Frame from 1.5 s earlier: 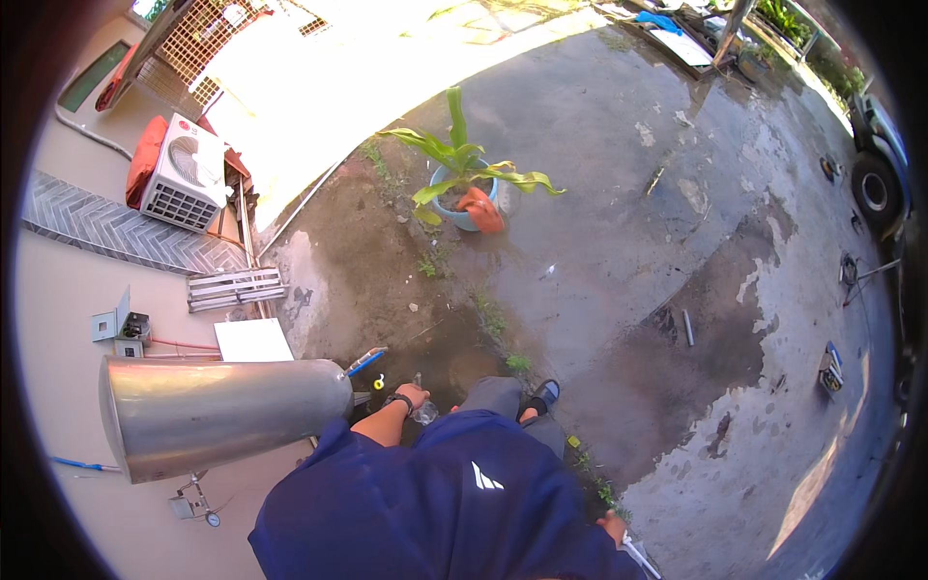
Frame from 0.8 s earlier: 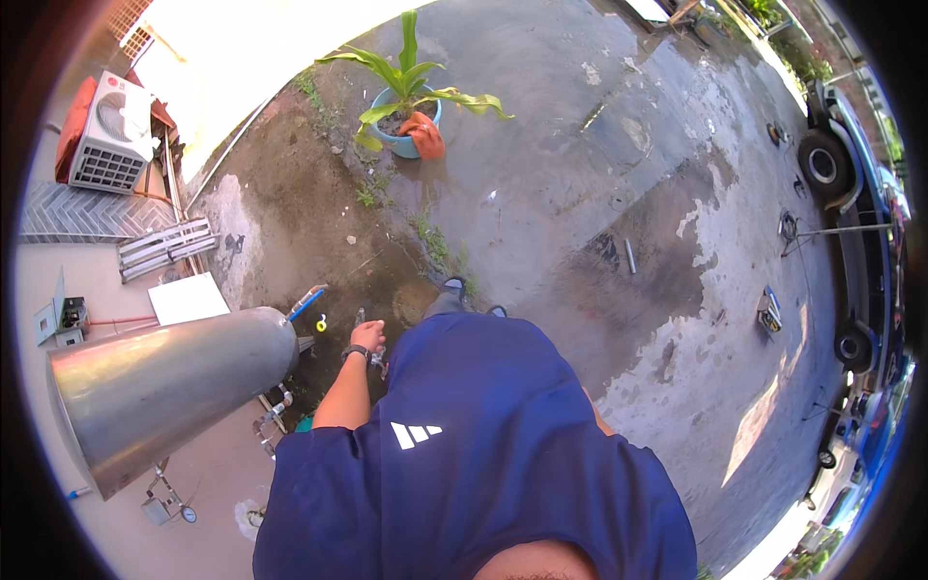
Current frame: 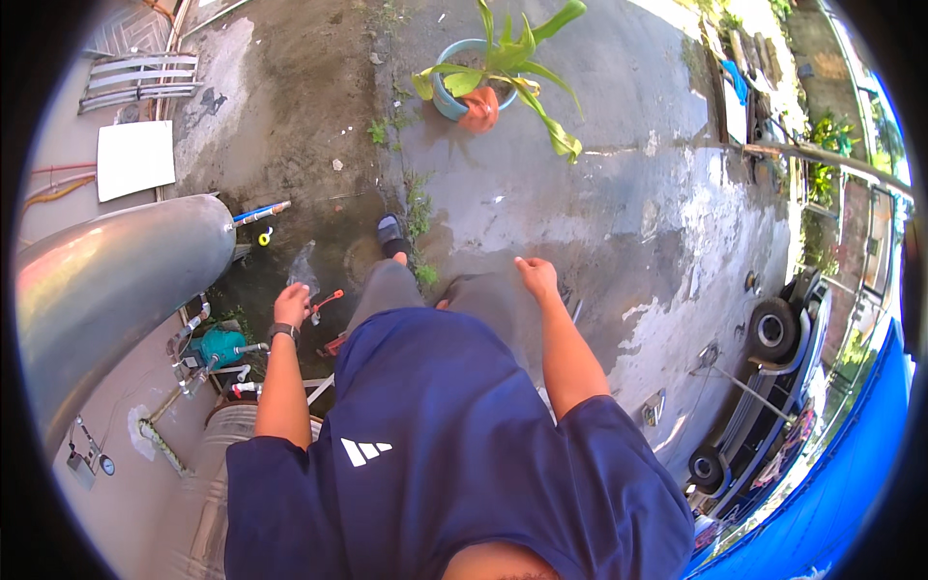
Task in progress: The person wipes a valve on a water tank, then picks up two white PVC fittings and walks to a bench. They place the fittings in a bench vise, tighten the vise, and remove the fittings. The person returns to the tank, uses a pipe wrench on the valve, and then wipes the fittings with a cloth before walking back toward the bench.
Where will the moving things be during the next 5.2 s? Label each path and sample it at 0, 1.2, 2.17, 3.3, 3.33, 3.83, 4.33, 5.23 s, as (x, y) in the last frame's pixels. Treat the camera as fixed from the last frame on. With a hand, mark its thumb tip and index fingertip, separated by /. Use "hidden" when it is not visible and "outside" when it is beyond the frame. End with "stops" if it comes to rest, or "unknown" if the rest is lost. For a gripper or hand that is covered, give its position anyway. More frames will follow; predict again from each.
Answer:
orange cloth: (480, 109) (496, 116) (504, 35) (299, 422) (299, 422) (280, 416) (263, 382) (250, 366)
left hand: (307, 289)/(304, 285) (441, 386)/(443, 386) (469, 389)/(478, 384) (303, 414)/(303, 416) (305, 414)/(304, 415) (289, 426)/(289, 419) (299, 423)/(303, 413) (290, 368)/(291, 368)
right hand: (517, 262)/(527, 260) (521, 101)/(523, 98) (443, 27)/(449, 23) (261, 440)/(261, 434) (263, 442)/(263, 435) (274, 433)/(267, 437) (238, 392)/(240, 387) (231, 390)/(232, 387)

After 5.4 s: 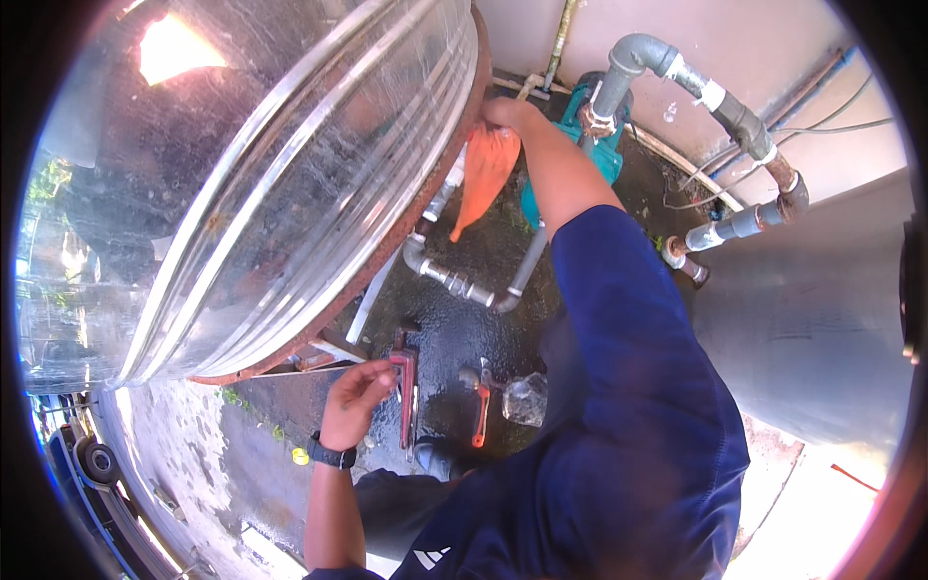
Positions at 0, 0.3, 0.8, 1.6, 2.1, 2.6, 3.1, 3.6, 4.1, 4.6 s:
left hand: (389, 376)/(390, 362) (381, 356)/(386, 345) (393, 343)/(410, 338) (430, 395)/(402, 365) (431, 390)/(393, 353) (423, 389)/(388, 357) (427, 386)/(394, 352) (417, 380)/(387, 352) (417, 387)/(388, 357) (405, 381)/(376, 355)
right hand: (470, 112)/(475, 121) (453, 117)/(462, 120) (482, 112)/(465, 123) (476, 117)/(482, 132) (473, 122)/(486, 129) (457, 123)/(472, 129) (481, 113)/(468, 122) (461, 131)/(476, 131) (485, 111)/(474, 121) (480, 108)/(476, 118)

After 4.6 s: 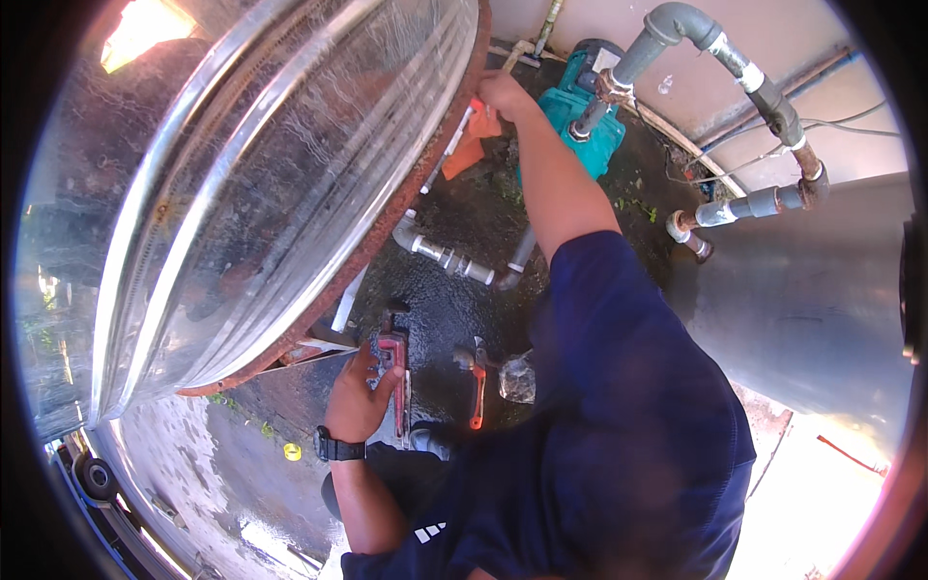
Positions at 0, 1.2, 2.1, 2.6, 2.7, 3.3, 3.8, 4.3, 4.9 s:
orange cloth: (473, 138) (422, 265) (403, 303) (403, 303) (403, 303) (403, 303) (403, 303) hidden hidden
left hand: (402, 372)/(368, 344) (425, 357)/(385, 326) (414, 365)/(411, 358) (407, 381)/(413, 375) (416, 400)/(419, 391) outside outside outside outside
right hand: (470, 73)/(465, 83) (427, 238)/(421, 217) (458, 321)/(428, 321) (452, 402)/(442, 393) (464, 423)/(453, 415) (319, 498)/(347, 454) (270, 456)/(306, 447) (243, 416)/(253, 404) (110, 446)/(117, 441)

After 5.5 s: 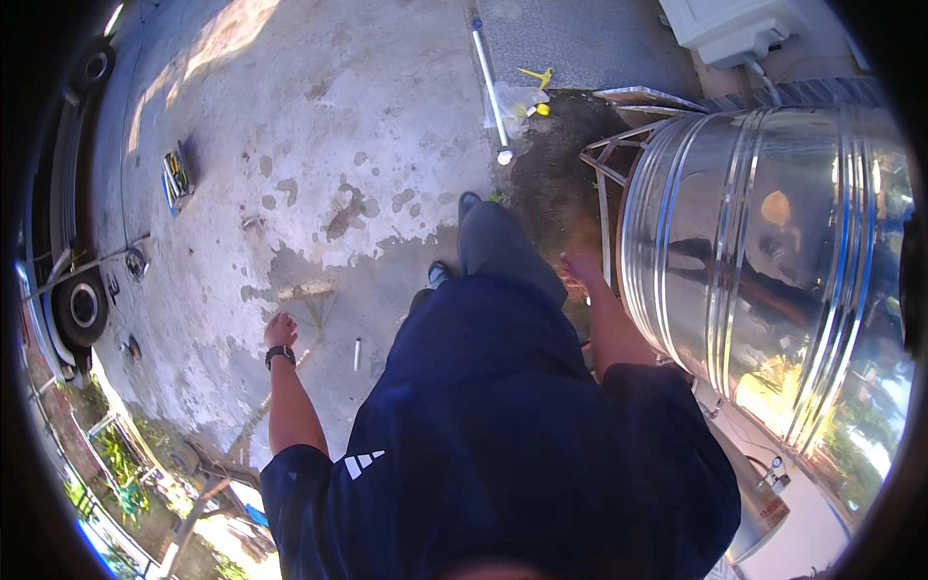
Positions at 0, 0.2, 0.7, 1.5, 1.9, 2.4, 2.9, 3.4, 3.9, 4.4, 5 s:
short straight white PVC coupling: hidden hidden hidden hidden hidden (520, 98) outside (71, 136) (284, 350) (217, 400) (226, 427)
white PVC elbow fitting with union: (505, 157) (505, 157) (505, 157) (505, 157) (505, 159) (527, 147) (548, 31) (496, 43) (314, 65) (154, 298) (172, 357)
left hand: (287, 309)/(287, 309) (291, 246)/(291, 248) (348, 175)/(346, 185) (550, 123)/(545, 123) (526, 116)/(522, 107) (523, 98)/(523, 97) outside (60, 169)/(80, 137) (278, 354)/(286, 354) (222, 412)/(219, 393) (232, 440)/(227, 421)
right hand: (560, 254)/(562, 264) (551, 259)/(554, 268) (559, 141)/(558, 151) (490, 167)/(499, 178) (494, 164)/(496, 157) (522, 150)/(533, 152) (557, 36)/(568, 30) (501, 25)/(502, 24) (295, 62)/(303, 51) (154, 304)/(148, 294) (173, 360)/(172, 359)

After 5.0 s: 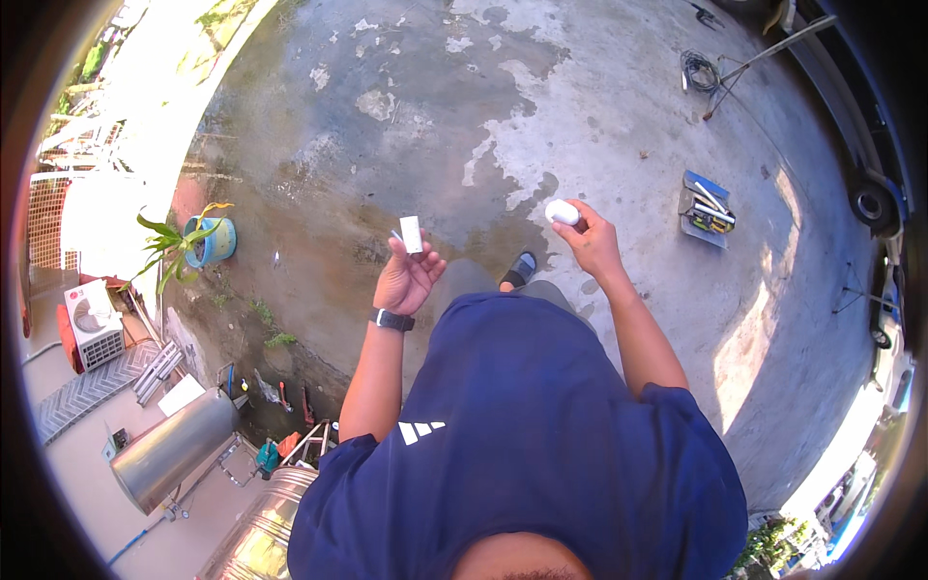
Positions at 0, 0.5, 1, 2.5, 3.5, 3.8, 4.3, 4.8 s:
short straight white PVC coupling: (410, 235) (456, 44) outside outside outside outside outside outside
white PVC elbow fitting with union: (563, 213) (627, 229) (656, 91) outside outside outside outside (759, 32)
left hand: (386, 243)/(418, 236) (403, 288)/(409, 305) outside outside outside outside outside outside
right hand: (555, 227)/(562, 207) (625, 227)/(633, 232) (658, 92)/(664, 97) outside outside outside outside (758, 26)/(765, 35)

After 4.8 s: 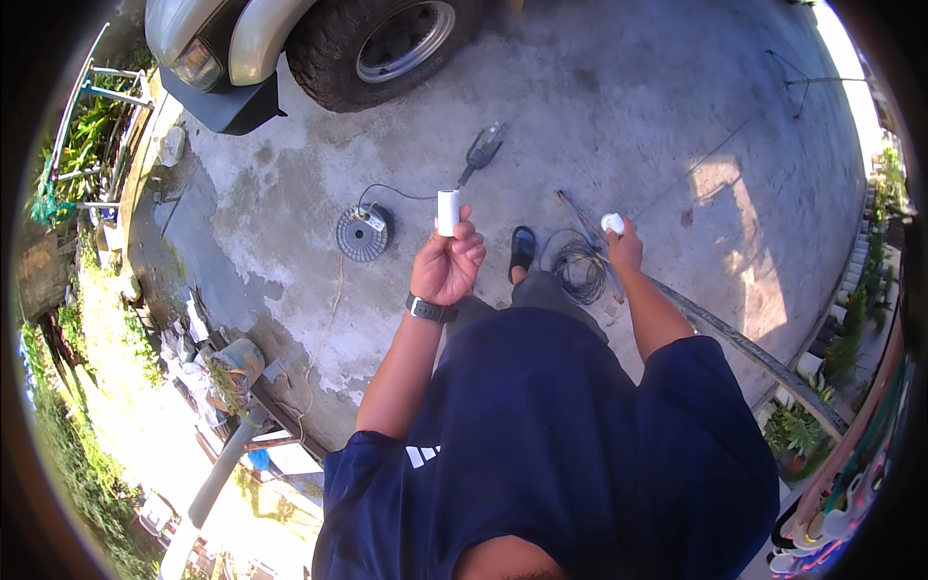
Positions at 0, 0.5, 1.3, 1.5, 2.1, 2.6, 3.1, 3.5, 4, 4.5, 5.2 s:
short straight white PVC coupling: (448, 212) (362, 229) (557, 414) (571, 471) (596, 533) (597, 557) (622, 559) (619, 557) (616, 537) (610, 548) (599, 561)
white PVC elbow fitting with union: (612, 225) (594, 274) (508, 485) (507, 510) (572, 539) (590, 558) (612, 557) (618, 554) (612, 552) (607, 550) hidden
left hand: (435, 220)/(466, 207) (351, 234)/(369, 231) (549, 417)/(549, 413) (565, 473)/(564, 469) (596, 536)/(589, 529) (597, 559)/(591, 555) (620, 560)/(617, 557) (616, 558)/(618, 554) (614, 539)/(616, 535) (609, 550)/(611, 545) (598, 563)/(600, 561)
right hand: (608, 229)/(623, 217) (587, 281)/(607, 273) (507, 483)/(509, 484) (507, 509)/(506, 509) (573, 540)/(570, 539) (592, 561)/(591, 560) (578, 574)/(579, 568) (510, 569)/(508, 563) (529, 567)/(524, 563) outside/(554, 579) (588, 552)/(586, 550)

